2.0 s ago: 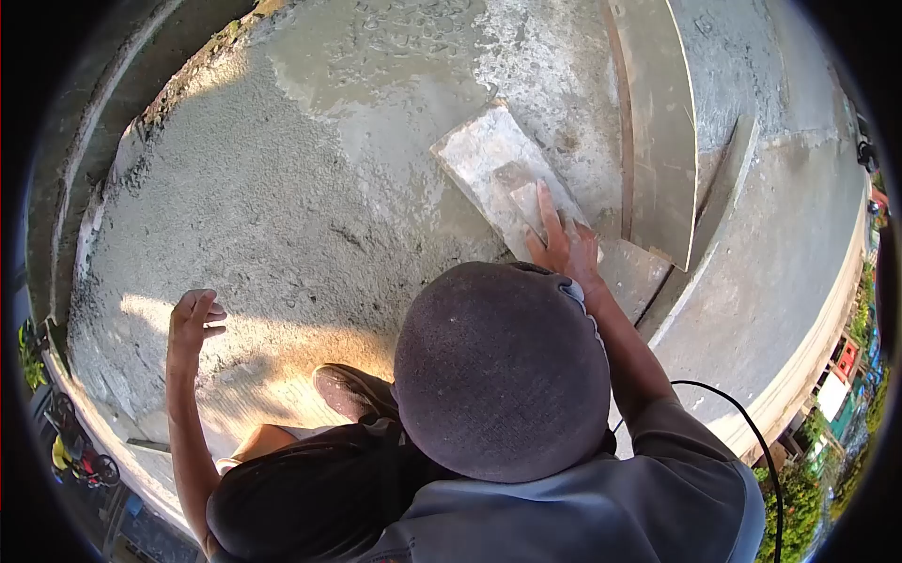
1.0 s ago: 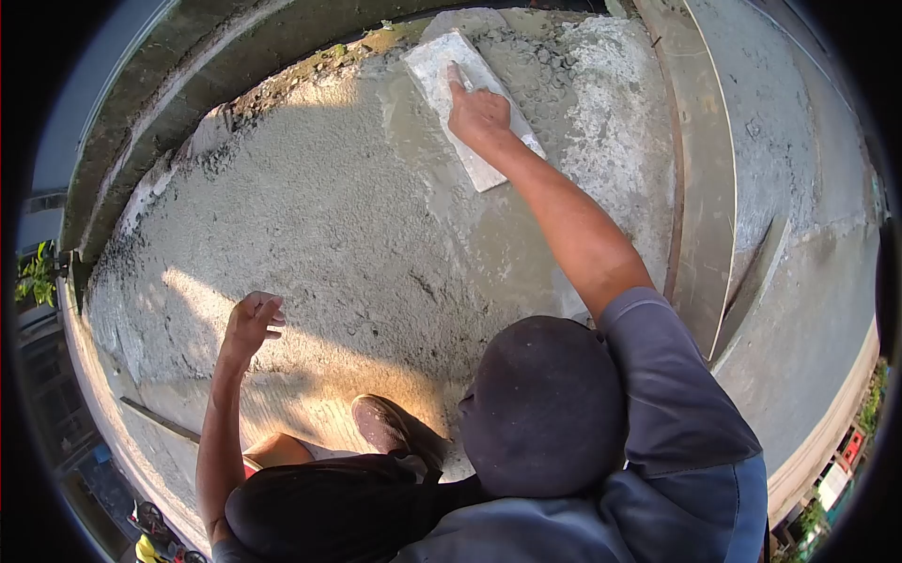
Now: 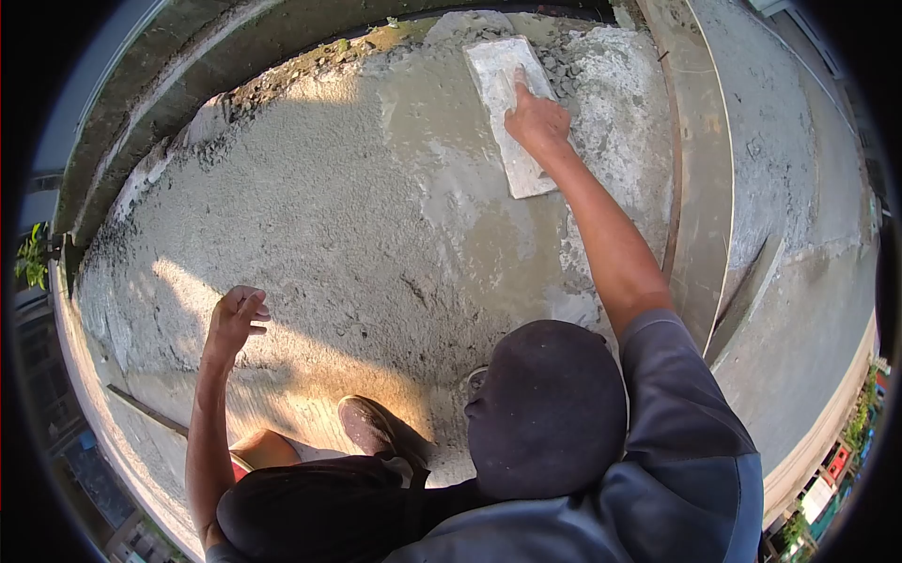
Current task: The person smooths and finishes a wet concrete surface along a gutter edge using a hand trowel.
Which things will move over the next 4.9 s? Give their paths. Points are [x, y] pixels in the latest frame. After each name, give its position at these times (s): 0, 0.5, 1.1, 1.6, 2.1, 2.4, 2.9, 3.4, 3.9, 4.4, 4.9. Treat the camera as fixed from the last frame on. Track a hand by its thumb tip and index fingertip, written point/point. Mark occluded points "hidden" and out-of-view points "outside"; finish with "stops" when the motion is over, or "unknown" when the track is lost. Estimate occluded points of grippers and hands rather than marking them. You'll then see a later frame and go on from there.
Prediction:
rectangular concrete hand trowel: [519, 113] [543, 110] [606, 137] [422, 269] [455, 179] [471, 194] [510, 174] [548, 150] [596, 211] [578, 148] [540, 133]
left hand: [257, 291]/[260, 297] [258, 295]/[262, 300] [237, 313]/[243, 317] [249, 308]/[254, 313] [260, 298]/[264, 303] [266, 288]/[269, 294] [273, 283]/[274, 289] [263, 280]/[265, 286] [259, 287]/[262, 295] [264, 285]/[268, 293] [231, 259]/[233, 266]
right hand: [518, 107]/[521, 70] [539, 100]/[545, 65] [599, 123]/[614, 90] [430, 289]/[408, 245] [444, 189]/[444, 141] [465, 206]/[462, 156] [510, 186]/[514, 138] [544, 159]/[555, 113] [595, 216]/[626, 185] [571, 144]/[599, 113] [537, 131]/[552, 92]

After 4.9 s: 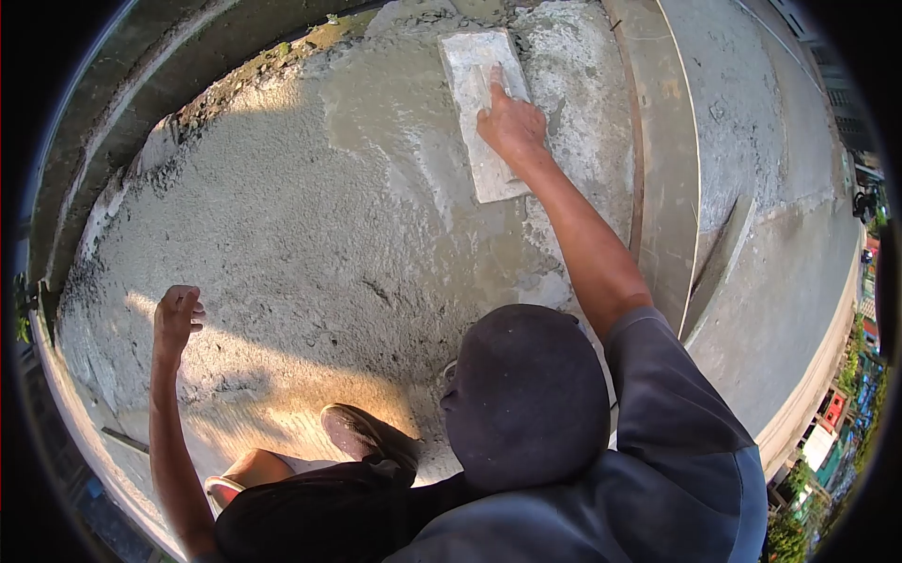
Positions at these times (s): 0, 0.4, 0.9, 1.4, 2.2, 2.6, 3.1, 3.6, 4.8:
rectangular concrete hand trowel: [489, 115] [501, 127] [536, 94] [516, 108] [467, 126] [522, 125] [528, 247] [596, 219] [399, 160]
left hand: [192, 287]/[196, 293] [194, 298]/[199, 303] [199, 307]/[205, 312] [191, 311]/[198, 316] [207, 308]/[213, 311] [204, 313]/[211, 315] [217, 305]/[222, 309] [218, 324]/[221, 324] [225, 323]/[229, 328]
right hand: [485, 114]/[498, 72] [500, 125]/[509, 86] [531, 85]/[540, 50] [511, 107]/[522, 69] [465, 124]/[471, 82] [515, 123]/[531, 82] [536, 274]/[545, 229] [590, 213]/[617, 179] [385, 166]/[389, 119]

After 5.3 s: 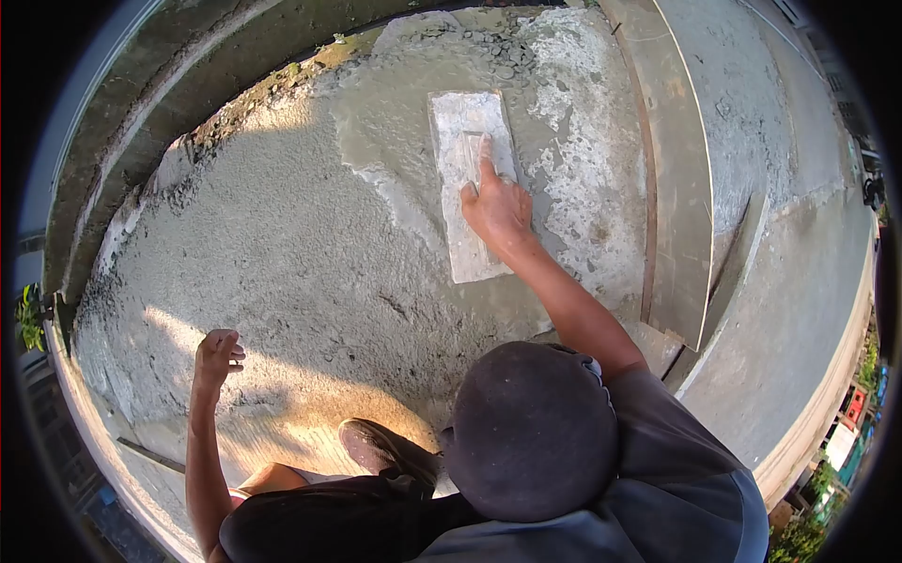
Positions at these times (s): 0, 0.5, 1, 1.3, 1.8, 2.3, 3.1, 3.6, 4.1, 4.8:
rectangular concrete hand trowel: [475, 184] [381, 157] [451, 99] [433, 141] [473, 100] [467, 109] [422, 166] [495, 132] [541, 185] [419, 120]
left hand: [232, 333]/[236, 337] [229, 339]/[233, 342] [235, 331]/[238, 334] [234, 324]/[236, 327] [232, 328]/[235, 330] [217, 347]/[221, 348] [225, 336]/[230, 339] [231, 328]/[234, 331] [223, 337]/[227, 341] [208, 348]/[212, 349]
right hand: [469, 191]/[491, 141] [369, 157]/[376, 109] [440, 90]/[465, 56] [426, 130]/[441, 88] [459, 91]/[478, 55] [456, 100]/[477, 64] [412, 176]/[415, 127] [493, 127]/[504, 93] [538, 191]/[557, 147] [404, 118]/[415, 78]

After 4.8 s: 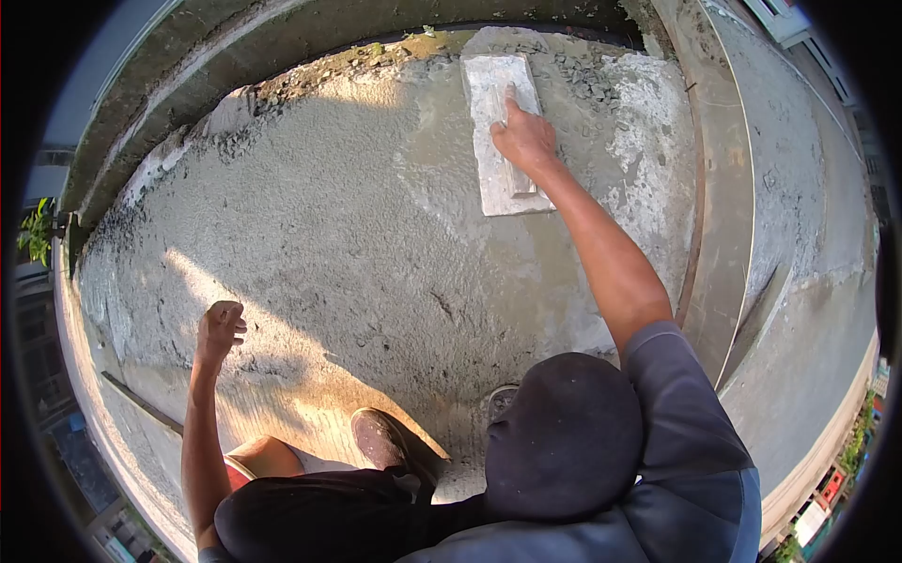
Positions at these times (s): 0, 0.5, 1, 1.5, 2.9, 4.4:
rectangular concrete hand trowel: [509, 132] [397, 227] [472, 231] [511, 262] [470, 186] [607, 126]
left hand: [236, 306]/[239, 308] [243, 302]/[245, 303] [255, 291]/[256, 292] [248, 295]/[249, 299] [244, 295]/[247, 299] [251, 301]/[254, 302]
right hand: [496, 126]/[513, 91] [399, 232]/[385, 179] [482, 240]/[475, 186] [525, 287]/[507, 242] [475, 196]/[468, 146] [601, 120]/[615, 95]

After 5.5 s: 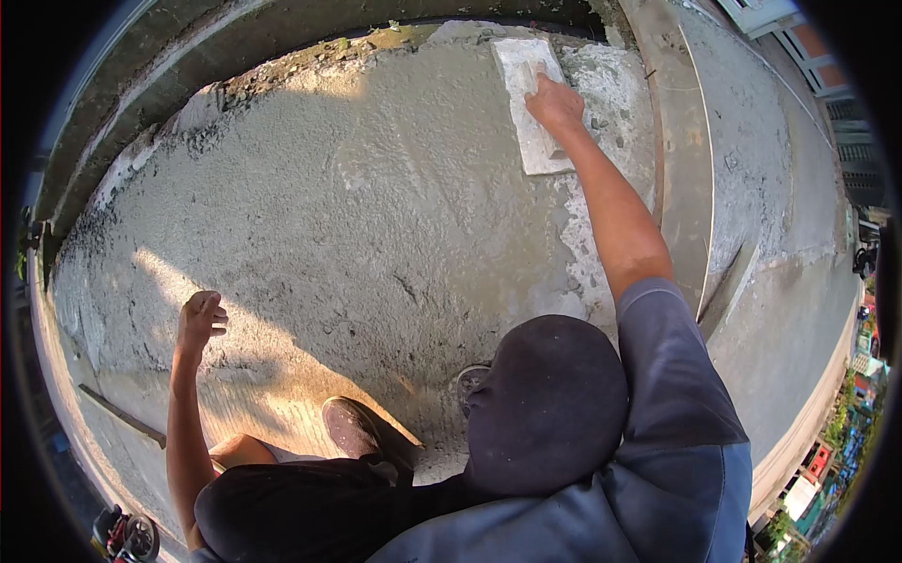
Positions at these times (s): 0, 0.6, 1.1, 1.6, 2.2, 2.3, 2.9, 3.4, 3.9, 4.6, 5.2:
rectangular concrete hand trowel: [537, 104] [585, 219] [571, 139] [561, 117] [555, 110] [547, 107] [528, 96] [522, 105] [545, 120] [552, 125] [489, 87]
left hand: [214, 293]/[218, 296] [207, 291]/[213, 292] [219, 294]/[222, 295] [212, 294]/[215, 294] [203, 282]/[207, 283] [201, 280]/[204, 280] [203, 231]/[205, 230] [171, 290]/[167, 253] [195, 330]/[191, 293] [227, 346]/[221, 312] [274, 363]/[264, 318]
right hand: [529, 96]/[541, 71] [585, 232]/[604, 191] [570, 138]/[582, 105] [559, 111]/[569, 81] [549, 97]/[564, 75] [547, 94]/[559, 70] [526, 88]/[539, 63] [513, 95]/[527, 71] [545, 117]/[556, 91] [549, 120]/[572, 91] [486, 77]/[497, 48]

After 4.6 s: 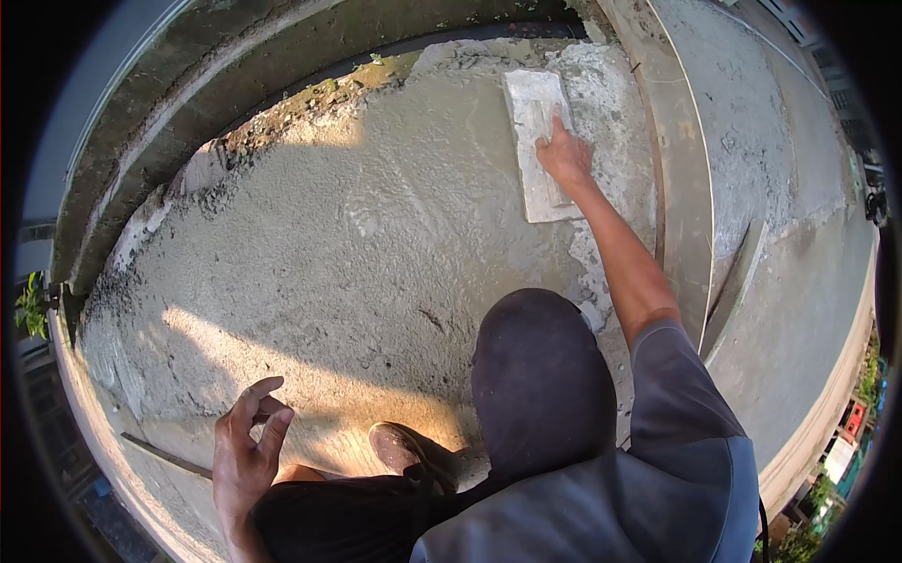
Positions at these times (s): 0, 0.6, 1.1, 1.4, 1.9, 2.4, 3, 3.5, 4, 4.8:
rectangular concrete hand trowel: [545, 145] [479, 116] [486, 130] [514, 136] [520, 126] [572, 166] [604, 188] stops
left hand: [289, 412]/[277, 384] [332, 421]/[316, 386] [324, 409]/[311, 377] [320, 400]/[308, 370] [314, 378]/[304, 351] [319, 403]/[308, 371] [381, 412]/[368, 379] [401, 424]/[386, 388] [370, 376]/[358, 344] [291, 334]/[282, 328]
right hand: [542, 141]/[560, 107] [474, 108]/[479, 75] [477, 123]/[489, 88] [509, 131]/[530, 95] [509, 117]/[535, 87] [574, 160]/[599, 138] [601, 182]/[627, 159] stops

